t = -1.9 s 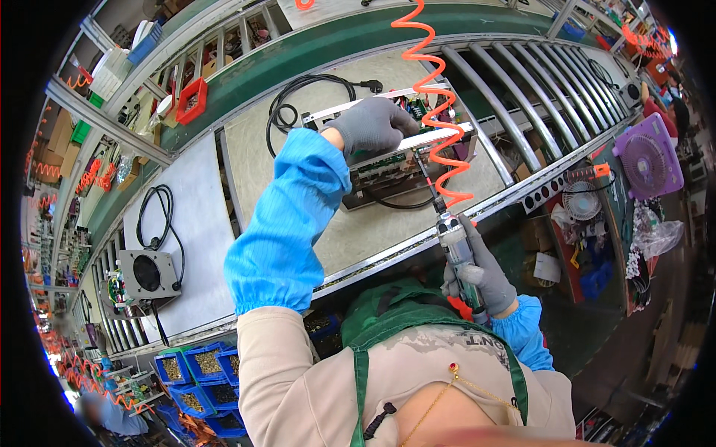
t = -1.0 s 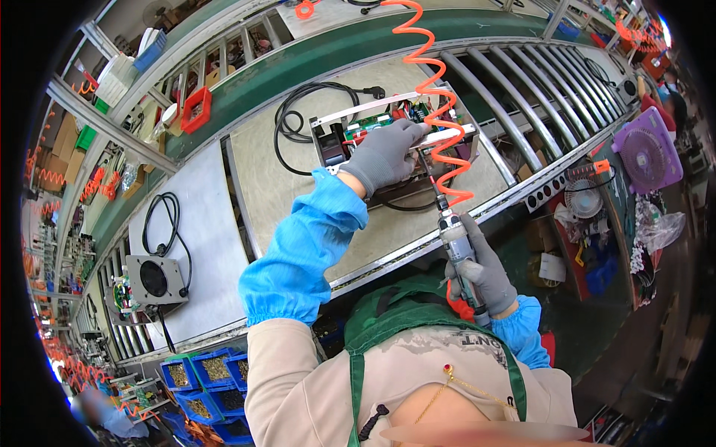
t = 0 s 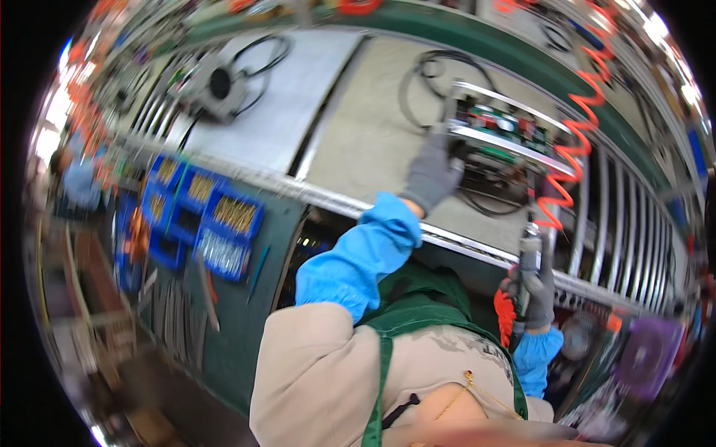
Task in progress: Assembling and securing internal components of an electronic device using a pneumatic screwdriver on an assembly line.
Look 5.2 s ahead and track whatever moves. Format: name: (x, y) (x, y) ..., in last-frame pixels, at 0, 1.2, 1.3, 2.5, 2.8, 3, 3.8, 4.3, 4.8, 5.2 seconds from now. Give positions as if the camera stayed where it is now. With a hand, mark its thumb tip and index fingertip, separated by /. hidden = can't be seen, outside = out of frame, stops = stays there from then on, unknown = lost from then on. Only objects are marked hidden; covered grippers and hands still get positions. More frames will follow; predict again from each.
silver pneumatic screwdriver: (529, 255) (438, 253) (440, 258) (428, 255) (439, 253) (447, 257) (493, 263) (474, 251) (462, 242) (463, 243)
open electronic device chassis with power cord: (506, 143) (498, 145) (498, 145) (498, 145) (498, 145) (498, 145) (498, 145) (504, 150) (513, 157) (512, 155)
small brass screw: hidden hidden hidden (365, 172) (383, 169) (393, 169) (471, 158) (485, 149) hidden hidden
left hand: (456, 161)/(445, 132) (237, 211)/(235, 208) (240, 205)/(238, 199) (281, 207)/(278, 197) (228, 246)/(223, 246) (214, 242)/(210, 242) (260, 176)/(262, 167) (454, 119)/(461, 113) (478, 128)/(481, 131) (476, 129)/(483, 134)
right hand: (525, 275)/(542, 235) (451, 286)/(447, 229) (449, 291)/(445, 233) (439, 291)/(430, 233) (449, 285)/(444, 230) (456, 289)/(452, 231) (496, 298)/(499, 241) (463, 279)/(492, 231) (450, 269)/(480, 227) (451, 268)/(481, 226)

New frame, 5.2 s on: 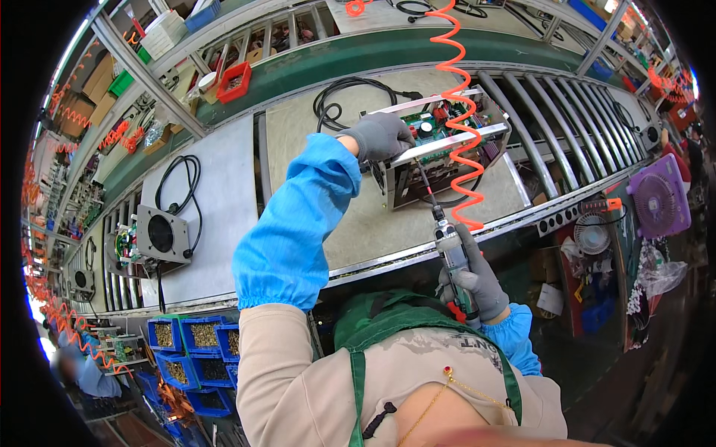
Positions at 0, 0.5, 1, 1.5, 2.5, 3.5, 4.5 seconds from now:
silver pneumatic screwdriver: (452, 251) (449, 251) (447, 250) (469, 269) (463, 213) (484, 184) (488, 155)
open electronic device chassis with power cord: (441, 143) (439, 142) (438, 140) (433, 146) (435, 139) (426, 143) (426, 143)
left hand: (400, 148)/(408, 146) (402, 161)/(407, 152) (403, 165)/(413, 140) (447, 250)/(465, 230) (410, 162)/(366, 153) (219, 358)/(218, 355) (258, 325)/(250, 324)
right hand: (457, 279)/(457, 225) (455, 277)/(456, 226) (450, 280)/(454, 224) (478, 292)/(473, 240) (444, 228)/(446, 201) (466, 192)/(465, 167) (474, 169)/(465, 138)

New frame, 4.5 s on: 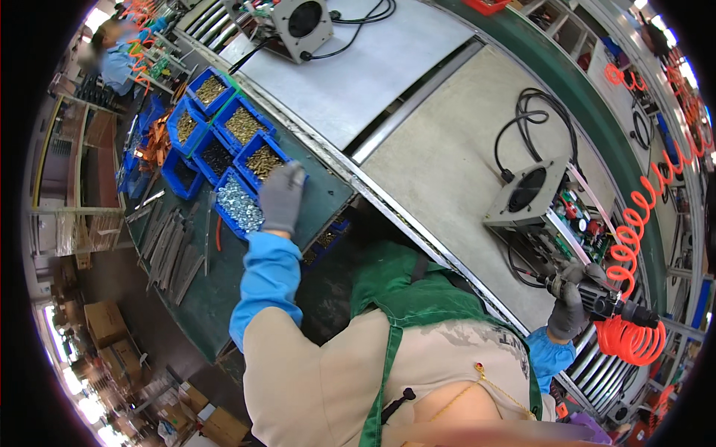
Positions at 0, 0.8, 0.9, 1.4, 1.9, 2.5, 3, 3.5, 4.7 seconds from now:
silver pneumatic screwdriver: (584, 295) (645, 310) (646, 310) (649, 314) (649, 314) (670, 290) (665, 243) (667, 232) (671, 222)
small black screw: hidden hidden hidden (543, 260) (546, 261) (594, 239) (607, 196) (599, 189) (592, 182)
left hand: (294, 171)/(288, 163) (305, 188)/(300, 183) (329, 189)/(326, 182) (539, 259)/(539, 248) (545, 260)/(543, 250) (559, 186)/(559, 162) (574, 130)/(568, 171) (578, 138)/(569, 178) (528, 160)/(536, 158)
right hand: (569, 289)/(588, 265) (641, 318)/(664, 289) (643, 318)/(666, 290) (653, 324)/(676, 291) (654, 323)/(675, 292) (684, 306)/(696, 276) (679, 255)/(685, 237) (683, 247)/(689, 223) (682, 234)/(696, 200)

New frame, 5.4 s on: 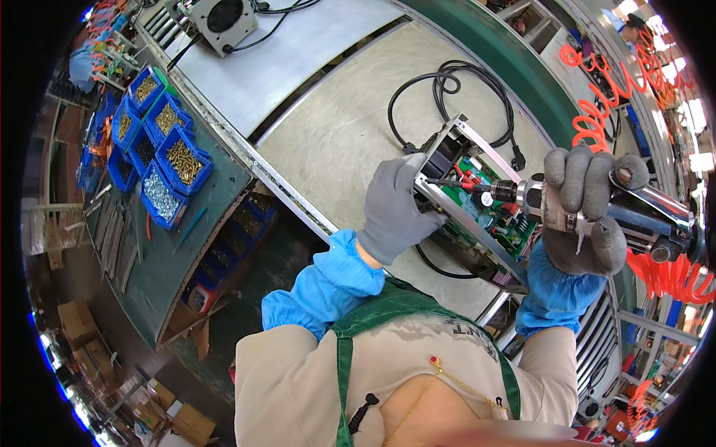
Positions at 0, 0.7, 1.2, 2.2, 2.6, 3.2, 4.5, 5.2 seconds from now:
silver pneumatic screwdriver: (599, 212) (551, 175) (546, 147) (576, 203) (603, 346) (605, 381) (634, 344) (630, 306)
open electronic device chassis with power cord: (483, 207) (478, 205) (480, 202) (473, 204) (473, 204) (473, 204) (462, 197) (455, 197)
small black screw: hidden hidden hidden hidden hidden (514, 280) (604, 265) (593, 253)
left hand: (436, 212)/(423, 156) (437, 207)/(424, 156) (448, 201)/(430, 154) (219, 190)/(216, 182) (325, 165)/(339, 155) (509, 274)/(514, 266) (552, 229)/(550, 220) (550, 224)/(549, 219)
right hand: (598, 250)/(632, 174) (516, 200)/(530, 85) (519, 147)/(506, 55) (590, 211)/(620, 93) (614, 379)/(680, 314) (611, 401)/(653, 364) (633, 361)/(664, 338) (633, 293)/(657, 274)

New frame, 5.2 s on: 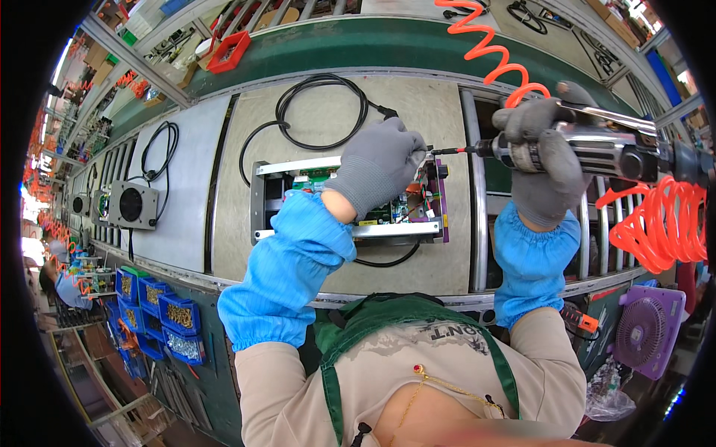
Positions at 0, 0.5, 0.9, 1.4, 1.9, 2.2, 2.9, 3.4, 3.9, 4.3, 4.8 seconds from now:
silver pneumatic screwdriver: (559, 151) (515, 93) (529, 110) (495, 78) (493, 72) (496, 72) (491, 73) (485, 85) (533, 68) (608, 154) (610, 272)
open electronic device chassis with power cord: (349, 199) (350, 200) (352, 202) (349, 202) (351, 202) (352, 200) (354, 202) (365, 194) (351, 200) stops
left hand: (417, 153)/(416, 149) (420, 163)/(426, 144) (416, 164)/(430, 142) (421, 157)/(431, 144) (423, 157)/(430, 148) (421, 156)/(418, 146) (423, 157)/(417, 149) (418, 164)/(411, 145) (214, 303)/(208, 297) (215, 303)/(212, 301) (255, 262)/(278, 250)
right hand: (546, 132)/(560, 75) (478, 90)/(474, 44) (499, 91)/(496, 46) (465, 76)/(458, 51) (455, 80)/(443, 34) (461, 77)/(448, 33) (454, 75)/(445, 40) (477, 69)/(452, 62) (539, 42)/(515, 32) (646, 158)/(619, 96) (652, 306)/(671, 211)

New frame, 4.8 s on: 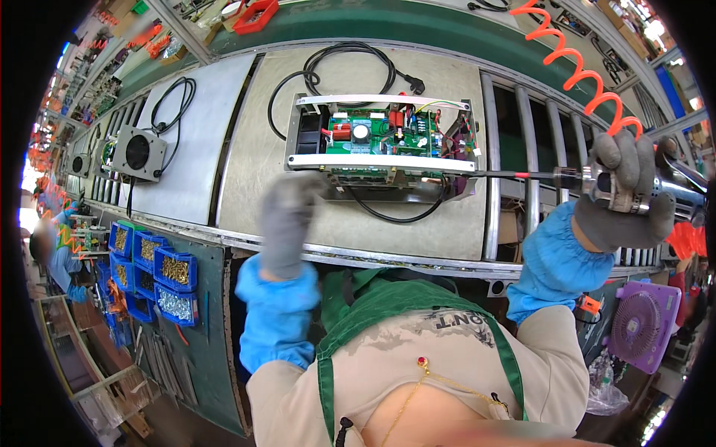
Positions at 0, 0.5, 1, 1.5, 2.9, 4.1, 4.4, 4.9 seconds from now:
silver pneumatic screwdriver: (632, 187) (618, 194) (620, 198) (627, 221) (619, 220) (481, 146) (471, 142) (491, 154)
small black screw: hidden (459, 184) (474, 183) (492, 199) (507, 210) hidden hidden hidden
left hand: (283, 186)/(304, 183) (442, 174)/(450, 183) (426, 191)/(436, 188) (444, 198)/(439, 196) (425, 210)/(422, 206) (442, 179)/(446, 178) (441, 184)/(444, 178) (453, 158)/(454, 148)
right hand: (671, 213)/(670, 134) (647, 201)/(647, 119) (645, 202)/(645, 141) (650, 234)/(655, 174) (637, 221)/(639, 169) (483, 179)/(465, 139) (478, 188)/(462, 154) (483, 196)/(479, 159)

